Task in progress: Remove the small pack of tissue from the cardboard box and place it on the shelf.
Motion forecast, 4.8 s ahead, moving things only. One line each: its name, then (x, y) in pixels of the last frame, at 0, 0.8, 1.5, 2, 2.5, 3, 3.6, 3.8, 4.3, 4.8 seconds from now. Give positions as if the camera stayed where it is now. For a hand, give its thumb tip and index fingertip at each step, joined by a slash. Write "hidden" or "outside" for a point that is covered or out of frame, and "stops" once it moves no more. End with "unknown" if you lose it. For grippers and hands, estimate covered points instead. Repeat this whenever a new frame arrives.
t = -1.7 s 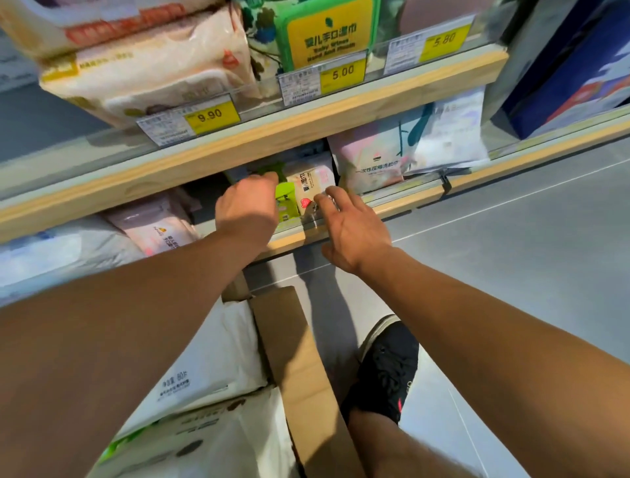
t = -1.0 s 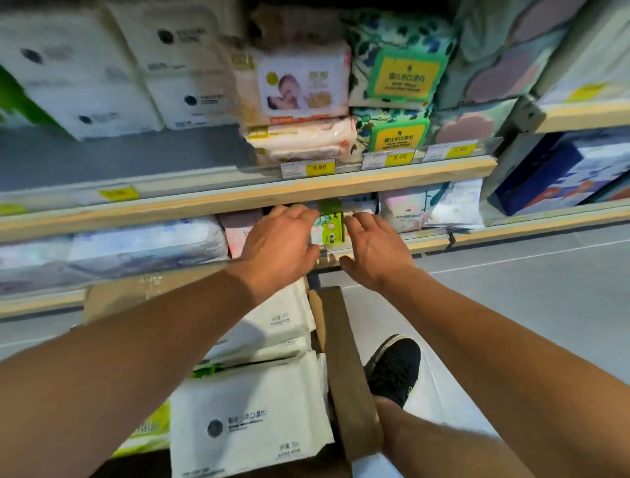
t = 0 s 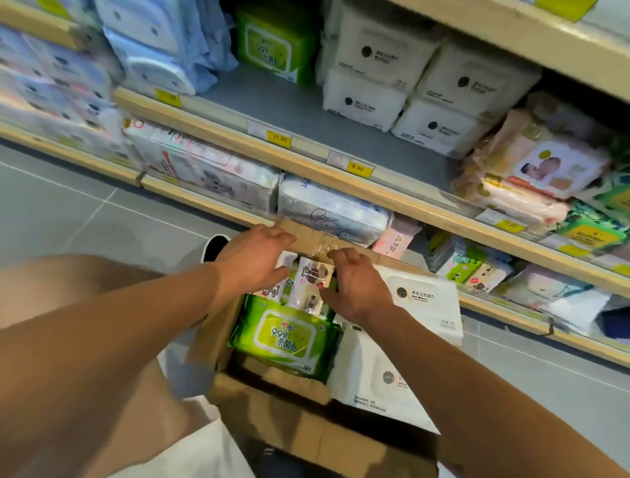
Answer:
small cartoon-printed tissue pack: (275, 279) (286, 292) (268, 259) (357, 220) (447, 252) (443, 269) (450, 271) (456, 268) (456, 272) (462, 274)
small cartoon-printed tissue pack: (310, 286) (300, 284) (314, 269) (467, 250) (554, 291) (510, 281) (498, 278) (504, 282) (501, 287) (501, 287)
left hand: (291, 266)/(292, 235) (266, 284)/(280, 242) (254, 259)/(260, 251) (369, 230)/(376, 213) (492, 254)/(497, 242) (475, 267)/(479, 261) (473, 267)/(476, 259) (474, 262)/(477, 256) (466, 265)/(471, 260) (463, 266)/(471, 266)
right hand: (321, 289)/(329, 252) (310, 294)/(315, 265) (332, 267)/(328, 259) (491, 250)/(487, 243) (570, 295)/(568, 283) (518, 287)/(517, 276) (494, 287)/(502, 272) (495, 299)/(510, 279) (495, 299)/(512, 281) (495, 298)/(515, 277)

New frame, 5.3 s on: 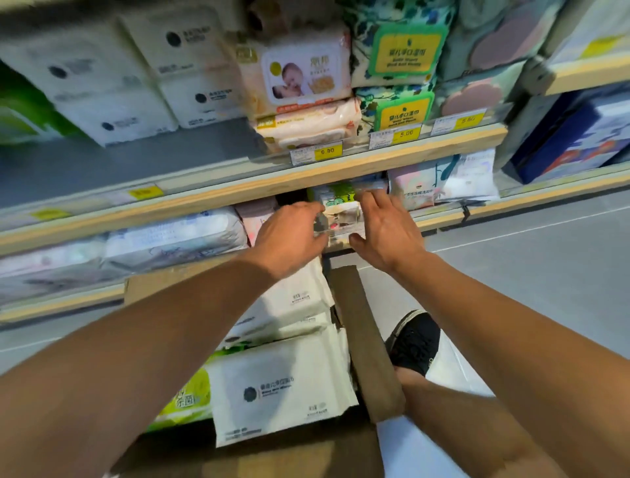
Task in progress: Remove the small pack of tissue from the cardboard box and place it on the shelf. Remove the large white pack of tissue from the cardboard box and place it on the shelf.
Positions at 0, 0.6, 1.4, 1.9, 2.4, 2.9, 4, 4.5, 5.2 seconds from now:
large white tissue pack: (281, 385) (281, 385) (292, 385) (301, 374) (313, 352) (313, 359) (210, 212) (180, 110) (207, 111)
large white tissue pack: (282, 304) (282, 304) (282, 304) (277, 287) (277, 291) (269, 303) (40, 276) (52, 204) (36, 175)
left hand: (326, 232)/(324, 207) (233, 374)/(237, 325) (244, 439)/(244, 369) (232, 331)/(225, 293) (263, 318)/(255, 277) (269, 323)/(271, 291) (50, 302)/(5, 247) (64, 227)/(25, 177) (66, 203)/(23, 150)
right hand: (350, 235)/(357, 195) (275, 384)/(274, 328) (275, 445)/(275, 351) (283, 430)/(274, 344) (300, 401)/(290, 327) (309, 405)/(291, 333) (177, 263)/(176, 175) (149, 149)/(121, 71) (186, 144)/(164, 80)

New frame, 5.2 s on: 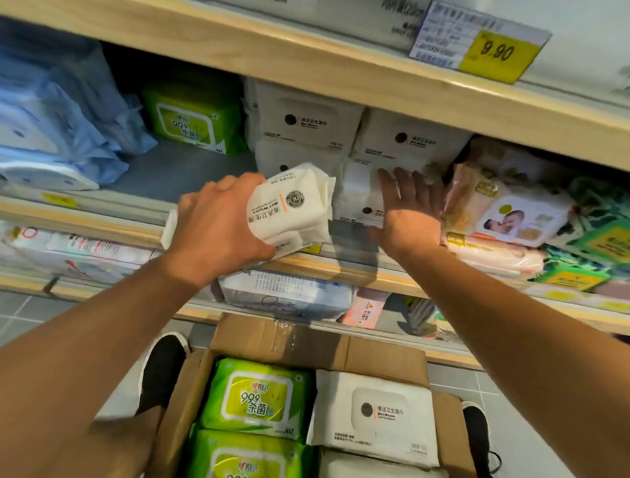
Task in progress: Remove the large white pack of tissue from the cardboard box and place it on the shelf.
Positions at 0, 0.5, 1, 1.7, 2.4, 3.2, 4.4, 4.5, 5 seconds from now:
large white tissue pack: (261, 212) (294, 172) (292, 177) (297, 195) stops
large white tissue pack: (379, 468) (379, 468) (379, 468) (379, 468) outside outside outside outside (399, 377)
large white tissue pack: (375, 416) (375, 416) (375, 416) (375, 416) (375, 416) (379, 417) (359, 396) (345, 383) (231, 313)
left hand: (277, 250)/(264, 186) (296, 195)/(309, 145) (321, 210)/(329, 162) outside/(358, 411) outside/(358, 459) (368, 431)/(364, 379) (370, 458)/(375, 375) (356, 445)/(363, 361) (246, 372)/(238, 277)
right hand: (368, 223)/(385, 168) (362, 232)/(381, 178) (358, 271)/(377, 212) outside/(398, 421) outside/(404, 463) outside outside outside/(407, 474) (377, 420)/(419, 349)

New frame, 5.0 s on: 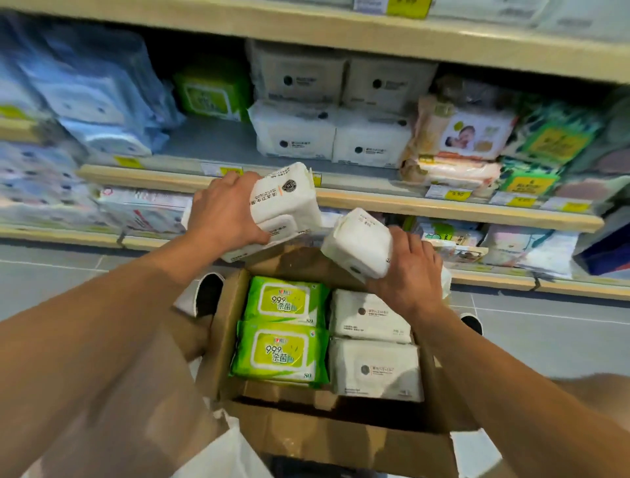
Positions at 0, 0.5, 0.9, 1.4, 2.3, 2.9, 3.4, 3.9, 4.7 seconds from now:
large white tissue pack: (379, 251) (375, 125) (366, 97) (372, 94) (385, 96) (384, 102) stops
large white tissue pack: (258, 213) (251, 164) (253, 150) (262, 88) (291, 89) stops
large white tissue pack: (376, 370) (376, 370) (376, 370) (376, 370) (376, 370) (376, 370) (376, 370) (376, 366) (375, 386)
left hand: (271, 241)/(260, 183) (268, 186)/(247, 139) (268, 173)/(246, 125) (267, 113)/(247, 92) (328, 102)/(326, 59) (335, 222)/(332, 181) (352, 340)/(355, 300) (356, 388)/(353, 334) (347, 366)/(350, 350)
right hand: (364, 278)/(391, 229) (362, 150)/(381, 98) (377, 93)/(369, 62) (367, 141)/(372, 87) (366, 148)/(375, 94) (358, 239)/(366, 195) (384, 358)/(387, 313) (389, 381)/(389, 345) (370, 406)/(369, 361)

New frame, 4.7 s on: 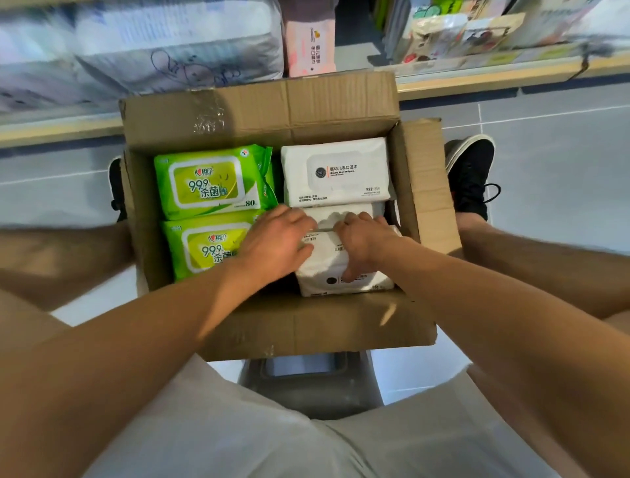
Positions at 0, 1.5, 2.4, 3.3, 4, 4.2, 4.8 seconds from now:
large white tissue pack: (345, 260) (357, 233) outside outside outside outside outside
large white tissue pack: (336, 172) (300, 138) outside outside outside outside outside
left hand: (307, 247)/(310, 226) (301, 180)/(289, 93) (9, 73)/outside outside outside outside outside
right hand: (342, 280)/(338, 228) (348, 267)/(344, 195) outside outside outside outside outside

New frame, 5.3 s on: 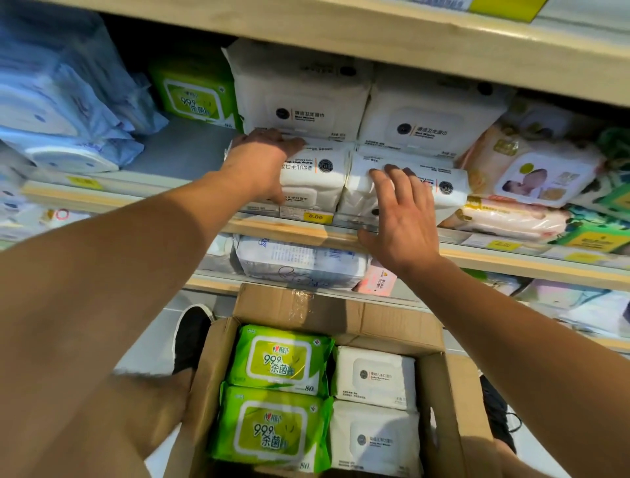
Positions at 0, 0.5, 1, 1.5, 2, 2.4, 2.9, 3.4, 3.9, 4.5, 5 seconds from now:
large white tissue pack: (401, 188) (403, 203) stops
large white tissue pack: (293, 175) (305, 200) stops
large white tissue pack: (375, 439) (375, 439) (375, 439) (382, 441) (377, 470) outside outside outside (404, 454) (450, 283) (413, 136)
large white tissue pack: (375, 377) (375, 377) (375, 377) (375, 377) (375, 377) (380, 377) (375, 415) (381, 408) (360, 342) (239, 259) (236, 179)
left hand: (284, 205)/(302, 142) (325, 288)/(318, 238) (378, 428)/(381, 379) (359, 448)/(367, 405) outside/(365, 460) (370, 394)/(374, 350) (375, 438)/(373, 380) (380, 437)/(380, 384) (363, 383)/(349, 309) (256, 300)/(222, 215) (255, 215)/(218, 136)
right hand: (360, 230)/(376, 171) (364, 325)/(378, 272) (397, 440)/(404, 388) (393, 464)/(398, 418) outside/(371, 428) outside/(379, 445) outside/(380, 445) outside/(383, 437) outside/(421, 413) (441, 327)/(488, 242) (432, 158)/(441, 122)

